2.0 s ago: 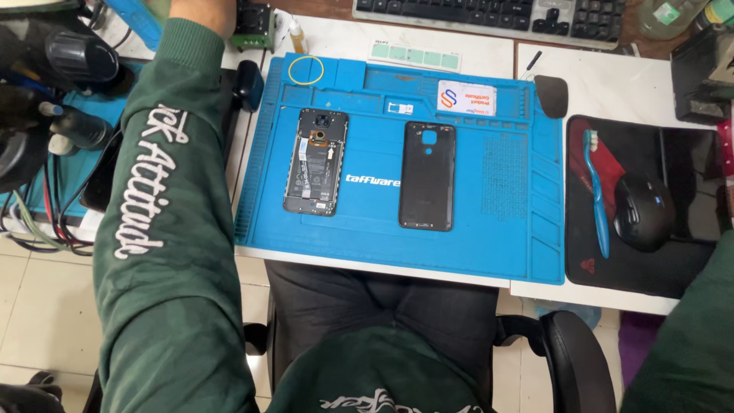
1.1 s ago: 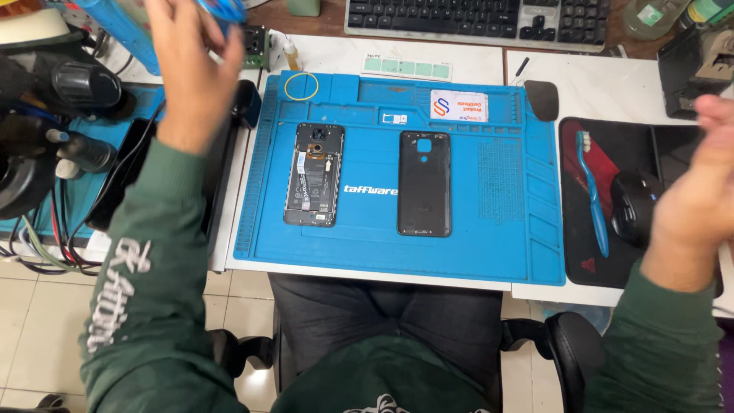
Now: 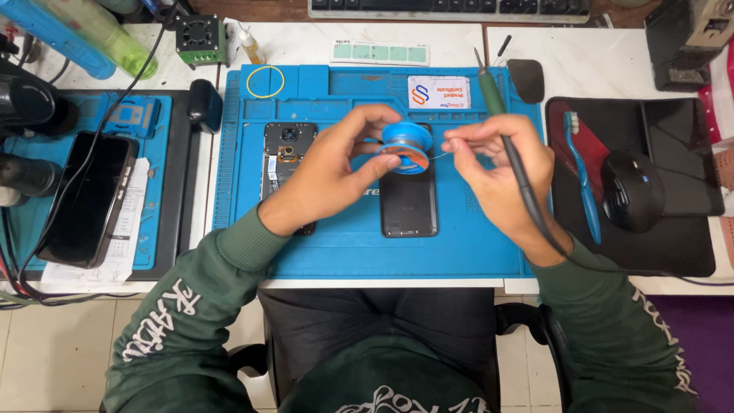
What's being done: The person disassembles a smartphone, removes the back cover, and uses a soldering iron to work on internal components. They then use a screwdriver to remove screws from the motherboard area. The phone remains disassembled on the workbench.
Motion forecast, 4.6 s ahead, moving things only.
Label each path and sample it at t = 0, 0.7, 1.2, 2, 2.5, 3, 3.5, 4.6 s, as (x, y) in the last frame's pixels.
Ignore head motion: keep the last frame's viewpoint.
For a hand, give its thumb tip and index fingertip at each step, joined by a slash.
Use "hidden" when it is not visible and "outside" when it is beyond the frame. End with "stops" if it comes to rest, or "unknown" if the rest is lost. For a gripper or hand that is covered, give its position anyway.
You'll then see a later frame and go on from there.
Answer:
blue and orange solder wire spool: (405, 148) (316, 115) (314, 108) stops
green and black soldering iron: (498, 112) (456, 111) (452, 103) (412, 96) (445, 115) (443, 149) (437, 153) (434, 151)
left hand: (398, 161)/(400, 118) (306, 105)/(311, 93) (384, 143)/(383, 135) (356, 133)/(349, 123) (356, 157)/(347, 145) (362, 157)/(351, 146) stops
right hand: (453, 144)/(475, 126) (423, 147)/(436, 123) (418, 147)/(431, 119) (394, 168)/(399, 117) (448, 124)/(443, 120) (417, 161)/(420, 149) (412, 168)/(412, 152) (411, 167)/(411, 154)

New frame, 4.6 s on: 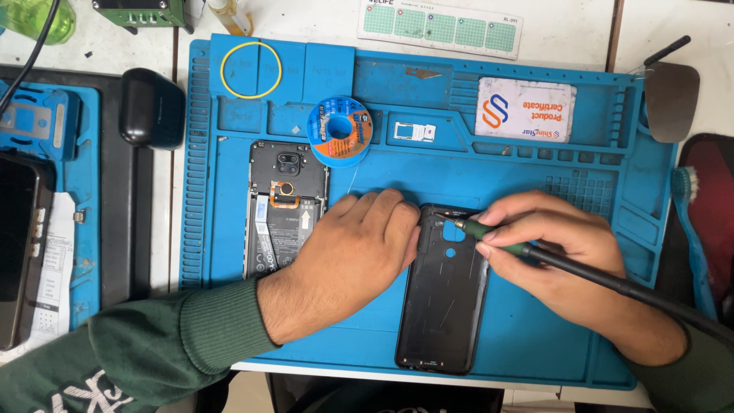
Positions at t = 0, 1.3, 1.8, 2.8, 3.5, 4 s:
green and black soldering iron: (528, 249) (527, 250) (530, 250) (549, 257) (540, 254) (540, 255)
right hand: (483, 254)/(490, 241) (484, 255)/(491, 245) (488, 254)/(492, 246) (505, 262)/(516, 251) (499, 258)/(505, 250) (499, 262)/(503, 250)

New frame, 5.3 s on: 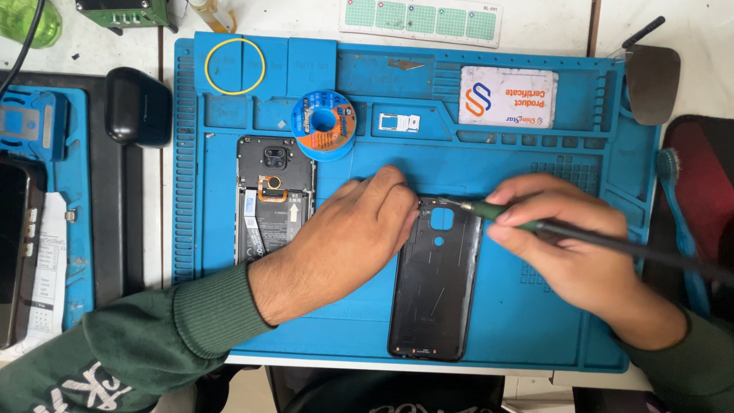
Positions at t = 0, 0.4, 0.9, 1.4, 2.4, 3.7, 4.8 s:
green and black soldering iron: (537, 225) (543, 194) (537, 189) (534, 190) stops
left hand: (413, 222)/(401, 210) (416, 216)/(408, 200) (417, 212)/(415, 190) (408, 205)/(392, 191) (417, 224)/(415, 215) (425, 226)/(414, 219) (406, 224)/(403, 209)
right hand: (500, 233)/(505, 220) (507, 211)/(520, 188) (501, 207)/(525, 180) (500, 206)/(522, 179) (497, 208)/(517, 183) stops

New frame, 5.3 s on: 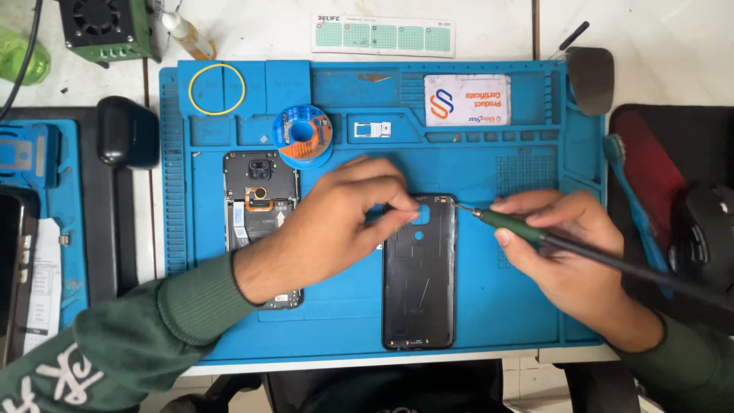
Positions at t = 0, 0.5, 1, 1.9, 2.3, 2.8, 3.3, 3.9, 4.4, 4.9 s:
green and black soldering iron: (540, 236) (539, 227) (500, 212) (495, 257) (490, 256) (489, 259) (494, 261) (490, 258) (484, 256) (484, 252)
black phone back cover: (419, 272) (410, 273) (460, 255) (459, 264) stops
left hand: (410, 220)/(407, 211) (396, 224)/(401, 211) (398, 232)/(393, 223) (402, 245)/(389, 238) (402, 242)/(389, 235) (404, 244)/(392, 233) (396, 258)/(383, 251) (409, 255)/(395, 258) (407, 245)/(396, 249) (408, 242)/(397, 244)
right hand: (505, 235)/(534, 215) (500, 239)/(508, 223) (475, 233)/(478, 215) (458, 258)/(474, 243) (454, 257)/(468, 243) (453, 258)/(468, 246) (454, 260)/(468, 246) (455, 258)/(469, 247) (451, 257)/(465, 243) (450, 256)/(462, 240)

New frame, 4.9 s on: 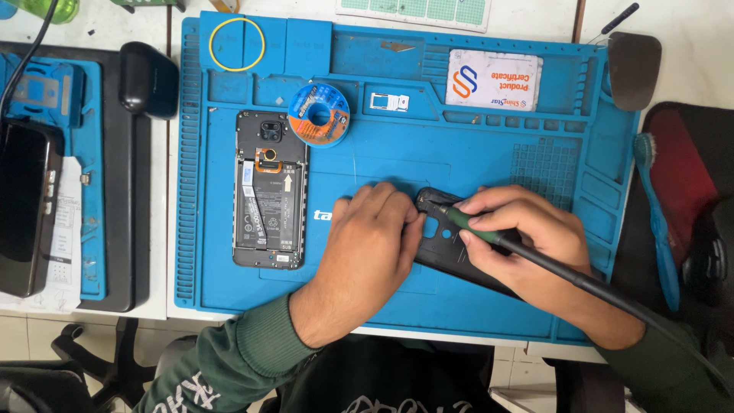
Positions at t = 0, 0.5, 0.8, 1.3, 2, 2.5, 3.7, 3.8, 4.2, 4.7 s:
left hand: (420, 221)/(407, 223) (422, 220)/(410, 221) (422, 218)/(411, 214) (388, 211)/(376, 196) (410, 230)/(411, 221) (413, 231)/(411, 222) (415, 226)/(416, 218) stops

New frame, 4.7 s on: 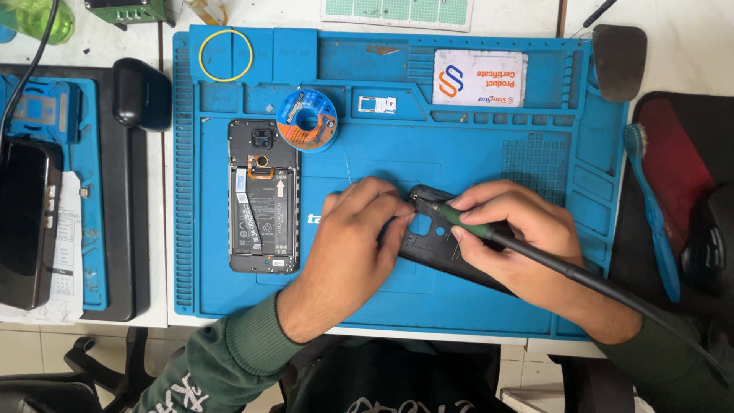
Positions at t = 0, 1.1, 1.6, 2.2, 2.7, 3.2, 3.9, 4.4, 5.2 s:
green and black soldering iron: (491, 234) (489, 234) (490, 235) (537, 228) (504, 254) (464, 256) (532, 275) (518, 217) (529, 244)
black phone back cover: (461, 244) (461, 244) (461, 244) (461, 244) (461, 244) (417, 278) (432, 282) (443, 283) (424, 278)
left hand: (407, 222)/(407, 213) (408, 222)/(408, 213) (407, 220)/(406, 213) (390, 204)/(387, 198) (377, 215)/(376, 211) (415, 252)/(430, 239) (387, 221)/(397, 212) (380, 251)/(376, 240) (378, 234)/(366, 220)
right hand: (454, 237)/(467, 220) (453, 235)/(467, 220) (453, 235)/(467, 220) (490, 219)/(512, 208) (463, 310)/(485, 265) (439, 322)/(446, 269) (461, 293)/(514, 271) (466, 256)/(490, 228) (484, 251)/(500, 232)

